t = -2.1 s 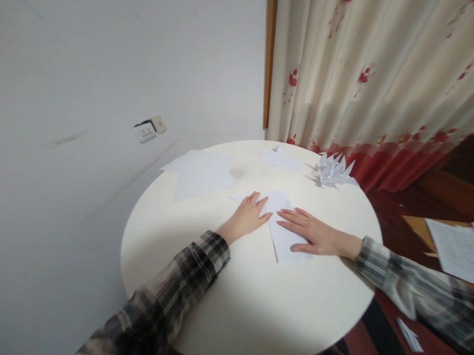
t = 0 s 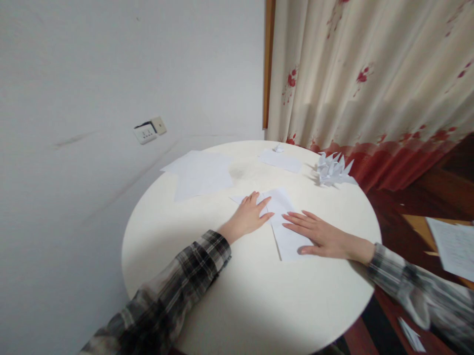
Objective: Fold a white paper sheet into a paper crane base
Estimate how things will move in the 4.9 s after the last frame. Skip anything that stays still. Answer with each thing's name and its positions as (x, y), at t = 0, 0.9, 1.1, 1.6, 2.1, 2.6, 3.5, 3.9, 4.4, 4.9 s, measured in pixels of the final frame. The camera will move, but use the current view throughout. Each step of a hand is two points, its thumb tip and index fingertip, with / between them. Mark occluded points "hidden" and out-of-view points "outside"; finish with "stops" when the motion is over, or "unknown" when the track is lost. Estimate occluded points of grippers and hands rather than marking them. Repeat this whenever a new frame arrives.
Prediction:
right hand: (302, 254)/(284, 225) (297, 240)/(282, 219) (286, 222)/(277, 207) (281, 222)/(272, 204) (281, 223)/(272, 205) (281, 223)/(272, 205) (280, 225)/(270, 205) (294, 243)/(281, 218) (293, 240)/(281, 220) (290, 214)/(281, 202)

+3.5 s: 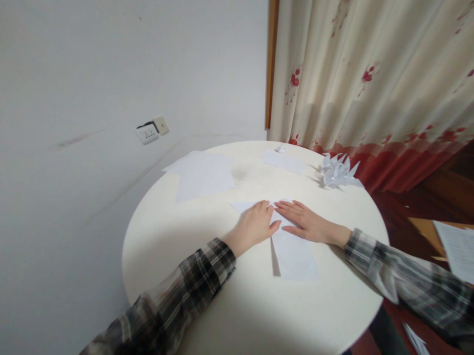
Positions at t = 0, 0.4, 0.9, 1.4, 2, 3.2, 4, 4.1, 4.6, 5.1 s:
right hand: (285, 230)/(274, 209) (300, 249)/(286, 223) (298, 247)/(286, 225) (296, 219)/(285, 206) (295, 232)/(283, 212) unknown

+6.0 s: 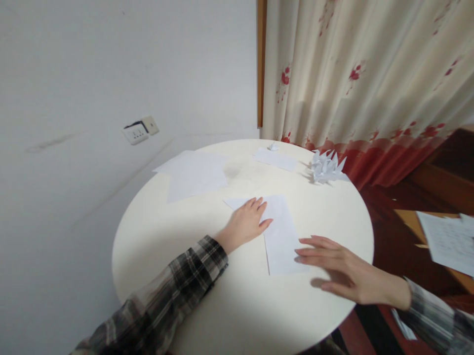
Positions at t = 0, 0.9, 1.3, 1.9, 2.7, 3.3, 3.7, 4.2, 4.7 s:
folded white paper sheet: (277, 231) (292, 214) (296, 218) (295, 216) (287, 217) (286, 219) (285, 218) (277, 226) (280, 236)
left hand: (270, 221)/(266, 204) (257, 210)/(266, 200) (257, 209)/(267, 204) (299, 264)/(311, 254) (302, 271)/(315, 257) (298, 273)/(307, 260) (295, 268)/(308, 261) (263, 214)/(266, 201) (266, 231)/(264, 212)
right hand: (321, 290)/(299, 263) (337, 239)/(342, 247) (344, 245)/(351, 252) (336, 243)/(345, 253) (318, 237)/(320, 247) (317, 240)/(312, 255) (312, 245)/(301, 230) (297, 252)/(285, 234) (270, 221)/(263, 204)

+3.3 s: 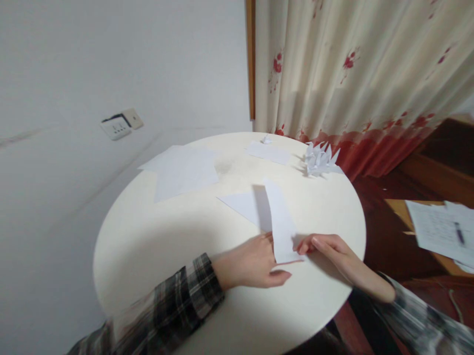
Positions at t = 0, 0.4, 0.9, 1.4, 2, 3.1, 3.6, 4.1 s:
folded white paper sheet: (277, 219) (276, 218) (268, 226) (271, 237) (270, 238) hidden hidden (272, 240)
left hand: (289, 277)/(299, 262) (286, 272)/(300, 264) (253, 214)/(256, 199) (256, 232)/(255, 211) (256, 228)/(255, 207) unknown
right hand: (310, 241)/(304, 257) (304, 247)/(293, 230) (288, 254)/(276, 235) (261, 222)/(253, 203) (265, 225)/(254, 207) unknown

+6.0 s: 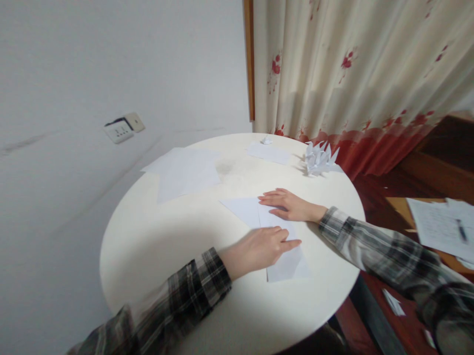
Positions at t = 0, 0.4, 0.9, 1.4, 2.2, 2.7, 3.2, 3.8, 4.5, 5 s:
folded white paper sheet: (276, 227) (275, 227) (275, 228) (275, 228) (274, 227) (273, 225) (273, 225) (273, 236) stops
left hand: (283, 247)/(300, 243) (288, 261)/(305, 256) (289, 272)/(309, 270) (287, 271)/(311, 275) (299, 277)/(305, 273) (301, 261)/(300, 266) unknown

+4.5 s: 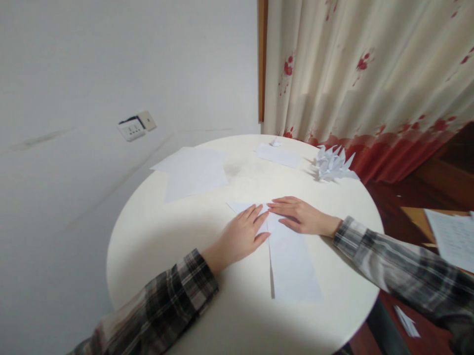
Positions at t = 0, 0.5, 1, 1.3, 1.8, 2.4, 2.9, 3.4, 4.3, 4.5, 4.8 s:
right hand: (282, 222)/(268, 211) (281, 224)/(267, 212) (281, 224)/(266, 211) (281, 224)/(267, 211) (280, 225)/(267, 210) (280, 227)/(267, 210) (280, 227)/(267, 210) (280, 222)/(266, 211) (286, 211)/(268, 211) stops

